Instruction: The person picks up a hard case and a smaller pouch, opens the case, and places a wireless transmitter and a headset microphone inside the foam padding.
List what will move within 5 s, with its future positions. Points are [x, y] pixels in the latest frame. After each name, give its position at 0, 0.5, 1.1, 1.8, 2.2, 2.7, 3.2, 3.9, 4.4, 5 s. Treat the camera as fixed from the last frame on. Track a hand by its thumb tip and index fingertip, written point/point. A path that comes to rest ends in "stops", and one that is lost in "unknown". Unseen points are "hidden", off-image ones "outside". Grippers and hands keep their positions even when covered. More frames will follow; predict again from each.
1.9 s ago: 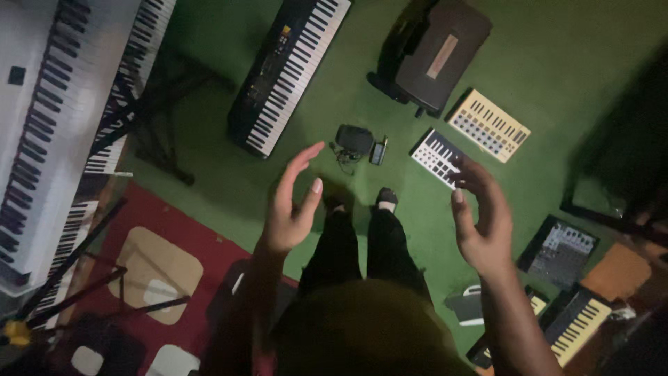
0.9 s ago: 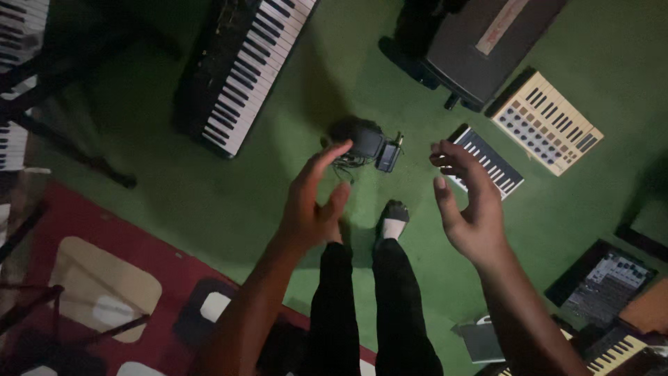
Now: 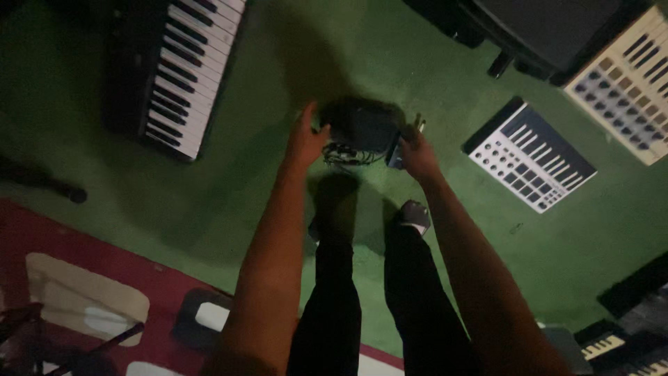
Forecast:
black Shure receiver box: [365, 125] [369, 130] [379, 206] outside hidden hidden hidden hidden hidden hidden
left hand: [330, 123]/[312, 95] [343, 125]/[325, 105] [333, 198]/[312, 176] outside unknown
right hand: [401, 139]/[408, 123] [390, 136]/[398, 119] [426, 219]/[437, 192] unknown

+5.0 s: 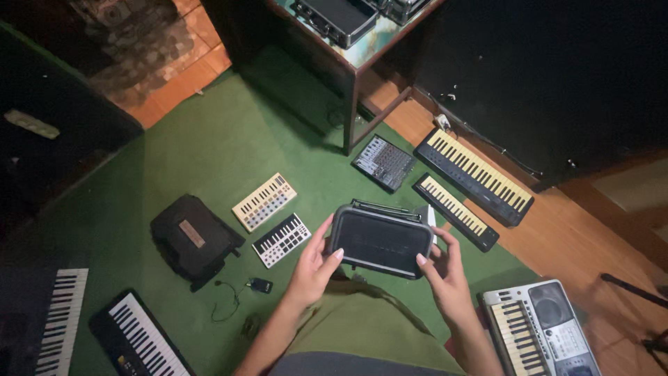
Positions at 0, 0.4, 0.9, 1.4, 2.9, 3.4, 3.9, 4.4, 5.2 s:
black Shure receiver box: [381, 241] [361, 189] [302, 112] [287, 67] outside outside outside stops
left hand: [340, 254]/[332, 217] [325, 203]/[314, 172] [270, 121]/[258, 97] [258, 73]/[244, 58] outside outside outside outside outside
right hand: [421, 259]/[432, 231] [398, 202]/[408, 176] [339, 121]/[347, 101] [322, 72]/[328, 57] outside outside outside outside outside

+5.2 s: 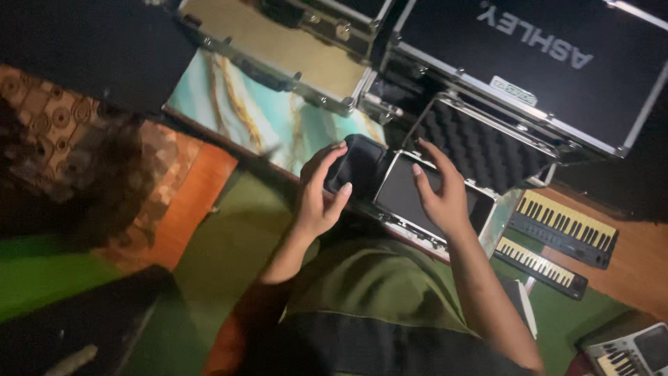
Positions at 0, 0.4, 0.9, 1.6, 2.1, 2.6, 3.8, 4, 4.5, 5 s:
left hand: [348, 183]/[342, 149] [395, 202]/[396, 161] [530, 313]/[554, 244] outside outside outside outside outside outside outside
right hand: [415, 169]/[423, 142] [470, 214]/[485, 185] [565, 351]/[597, 303] outside outside outside outside outside outside outside

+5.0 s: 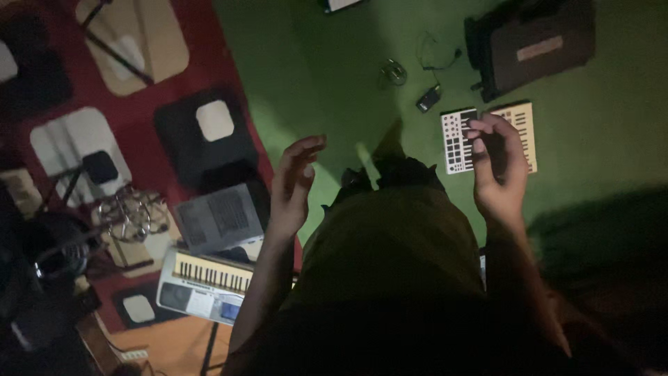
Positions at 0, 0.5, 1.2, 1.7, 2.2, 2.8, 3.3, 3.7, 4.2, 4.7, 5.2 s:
bodypack transmitter with headset microphone: [429, 99] [429, 99] [429, 99] [429, 99] [429, 99] [429, 99] [429, 99] [429, 99] [425, 103] [433, 91] [446, 75]
coiled black audio cable: [394, 73] [394, 73] [394, 73] [394, 73] [394, 73] [394, 73] [394, 73] [394, 73] [393, 81] [400, 77] [410, 46]
left hand: [311, 167]/[315, 141] [375, 79]/[383, 59] outside outside outside [440, 11]/[445, 9] [390, 65]/[401, 56] [387, 72]/[403, 65] [389, 81]/[400, 78] [398, 75]/[398, 72] [413, 47]/[409, 55]
right hand: [475, 140]/[482, 115] [545, 77]/[552, 58] [612, 63]/[626, 49] [587, 41]/[608, 35] [537, 40]/[550, 36] [485, 57]/[493, 54] [442, 86]/[451, 89] [425, 105]/[440, 110] [419, 104]/[438, 110] [430, 86]/[433, 91] [440, 74]/[446, 75]

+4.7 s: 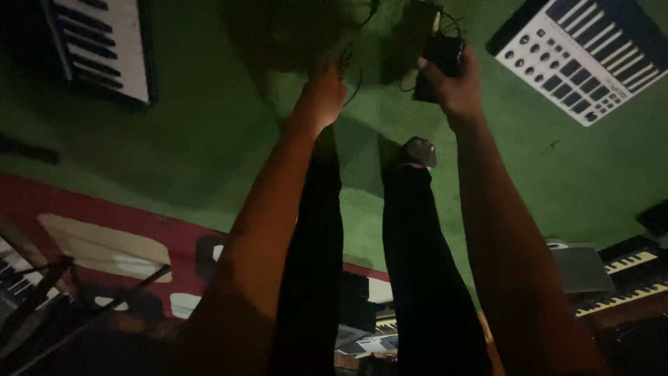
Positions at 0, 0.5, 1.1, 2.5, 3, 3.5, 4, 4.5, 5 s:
bodypack transmitter with headset microphone: [439, 69] [467, 254] hidden hidden hidden hidden hidden hidden hidden
coiled black audio cable: [345, 73] [297, 222] outside hidden hidden hidden hidden hidden hidden
left hand: [340, 82]/[335, 64] [303, 239]/[317, 233] outside unknown
right hand: [422, 64]/[436, 50] [439, 231]/[460, 191] unknown

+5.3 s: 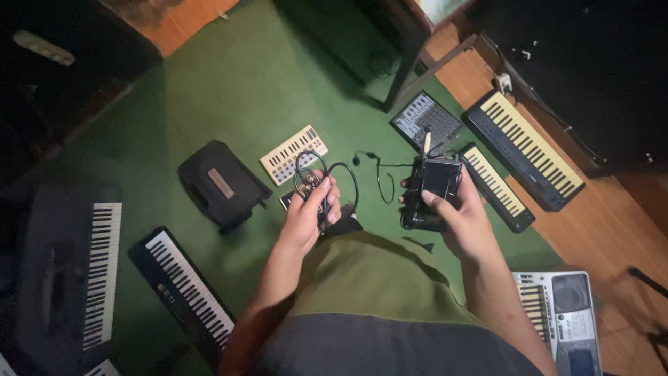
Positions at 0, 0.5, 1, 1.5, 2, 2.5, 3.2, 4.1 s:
bodypack transmitter with headset microphone: [432, 194] [414, 107] outside outside outside outside outside outside
coiled black audio cable: [322, 186] [306, 126] [338, 33] outside outside outside outside outside
left hand: [325, 182]/[331, 185] [275, 114]/[314, 114] [328, 23]/[338, 16] outside outside outside outside outside
right hand: [424, 197]/[430, 169] [409, 111]/[410, 81] outside outside outside outside outside outside

